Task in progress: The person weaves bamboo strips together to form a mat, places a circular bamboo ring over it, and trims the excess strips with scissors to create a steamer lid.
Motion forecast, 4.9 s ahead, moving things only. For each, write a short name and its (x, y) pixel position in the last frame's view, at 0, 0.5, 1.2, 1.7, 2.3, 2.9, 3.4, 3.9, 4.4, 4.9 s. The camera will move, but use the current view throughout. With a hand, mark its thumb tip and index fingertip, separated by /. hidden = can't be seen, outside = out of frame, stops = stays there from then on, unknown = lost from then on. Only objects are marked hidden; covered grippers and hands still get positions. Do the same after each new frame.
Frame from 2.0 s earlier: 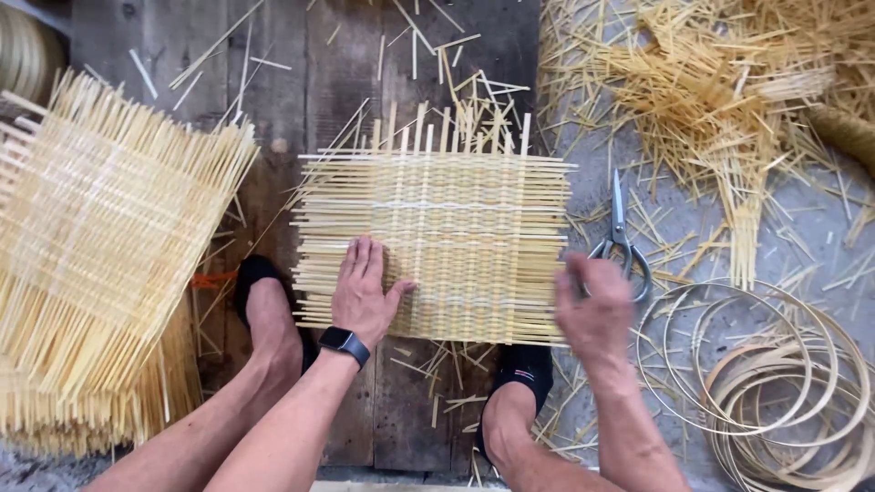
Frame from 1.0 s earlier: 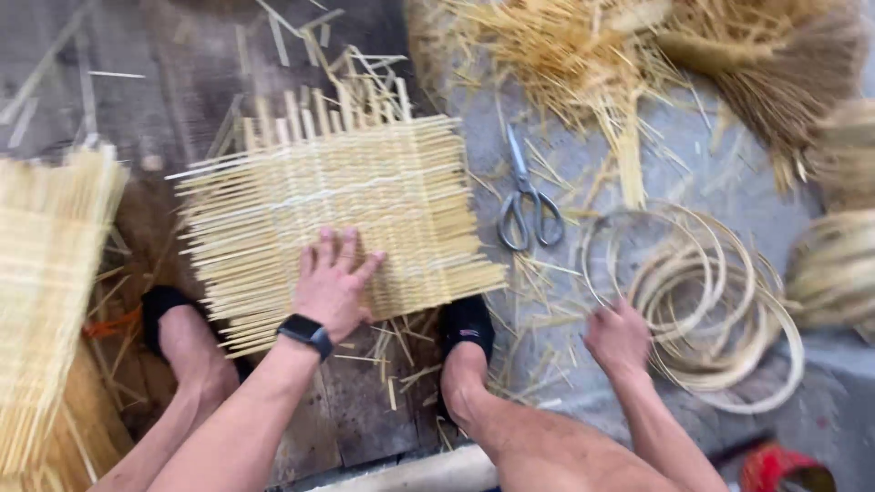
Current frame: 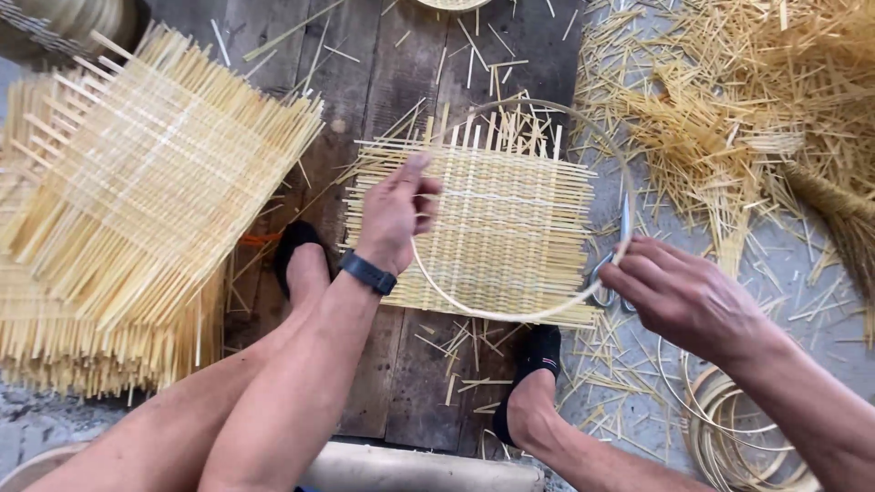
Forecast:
woven bamboo mat: (479, 230) (479, 230) (479, 230) (479, 230) (479, 230) (471, 213) (476, 209) (464, 235) (456, 236) (467, 225)
thin bamboo ring: (520, 209) (490, 236) (473, 220) (483, 232) (480, 222) (484, 210) (484, 202) (472, 221) (464, 224) (478, 216)
left hand: (414, 155)/(425, 157) (400, 181)/(412, 199) (401, 221)/(402, 193) (408, 225)/(400, 213) (410, 217)/(403, 212) (487, 158)/(486, 143) (487, 160)/(486, 160) (472, 160)/(455, 179) (445, 156)/(430, 180) (458, 176)/(426, 188)
right hand: (628, 285)/(607, 258) (585, 205)/(572, 225) (539, 236)/(545, 228) (547, 238)/(552, 234) (542, 237)/(546, 235) (433, 298)/(446, 236) (486, 208)/(486, 181) (503, 163)/(499, 168) (514, 184)/(507, 204) (587, 196)/(588, 211)

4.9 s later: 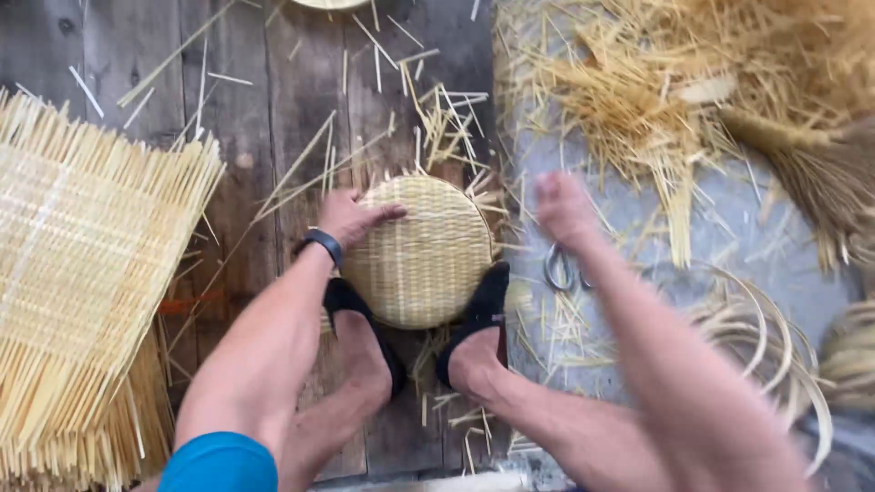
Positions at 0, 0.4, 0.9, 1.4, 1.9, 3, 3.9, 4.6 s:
woven bamboo mat: (417, 251) (445, 236) (427, 244) (427, 253) (428, 266) (416, 252) (415, 267) (425, 266)
thin bamboo ring: (417, 251) (463, 251) (442, 250) (440, 250) (442, 257) (436, 263) (435, 274) (438, 275)
metal scissors: (565, 262) (565, 262) (572, 251) (556, 323) (541, 264) (528, 245) (524, 249) (506, 244)
round wooden mold: hidden (463, 239) (442, 244) (438, 246) (440, 253) (437, 260) (435, 271) (438, 272)
left hand: (396, 202)/(368, 219) (445, 306)/(451, 292) (436, 292)/(475, 229) (466, 288)/(451, 220) (466, 284)/(448, 218) (462, 302)/(457, 234) (441, 323)/(461, 278) (442, 309)/(436, 229)
right hand: (538, 191)/(544, 203) (613, 287)/(617, 288) (555, 287)/(572, 274) (538, 338)/(562, 319) (538, 276)/(558, 270) (543, 256)/(551, 251) (540, 253)/(550, 245) (524, 251)/(534, 235)

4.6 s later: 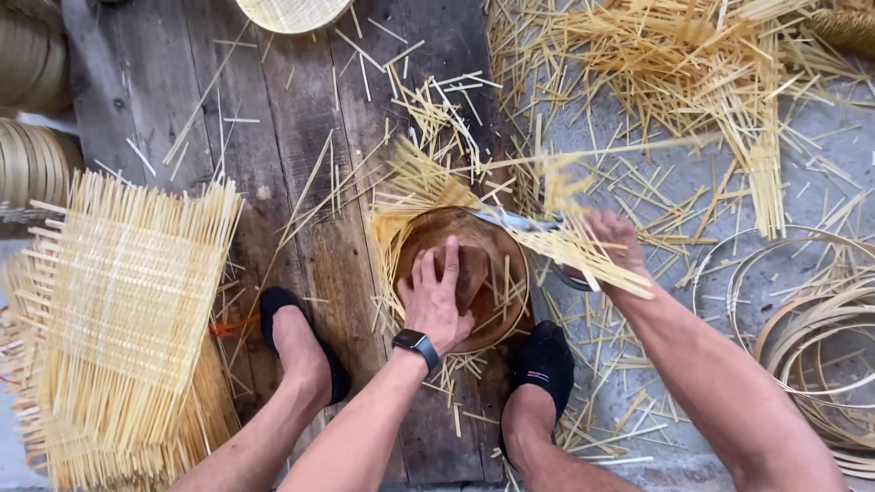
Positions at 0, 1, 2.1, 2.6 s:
woven bamboo mat: (448, 271) (449, 277) (451, 283) (452, 289)
metal scissors: (544, 235) (557, 240) (525, 237) (554, 247)
left hand: (468, 314)/(447, 233) (494, 308)/(462, 244) (479, 313)/(471, 261) (461, 334)/(481, 287)
right hand: (570, 239)/(581, 220) (571, 247)/(580, 234) (566, 239)/(572, 230) (558, 251)/(577, 240)

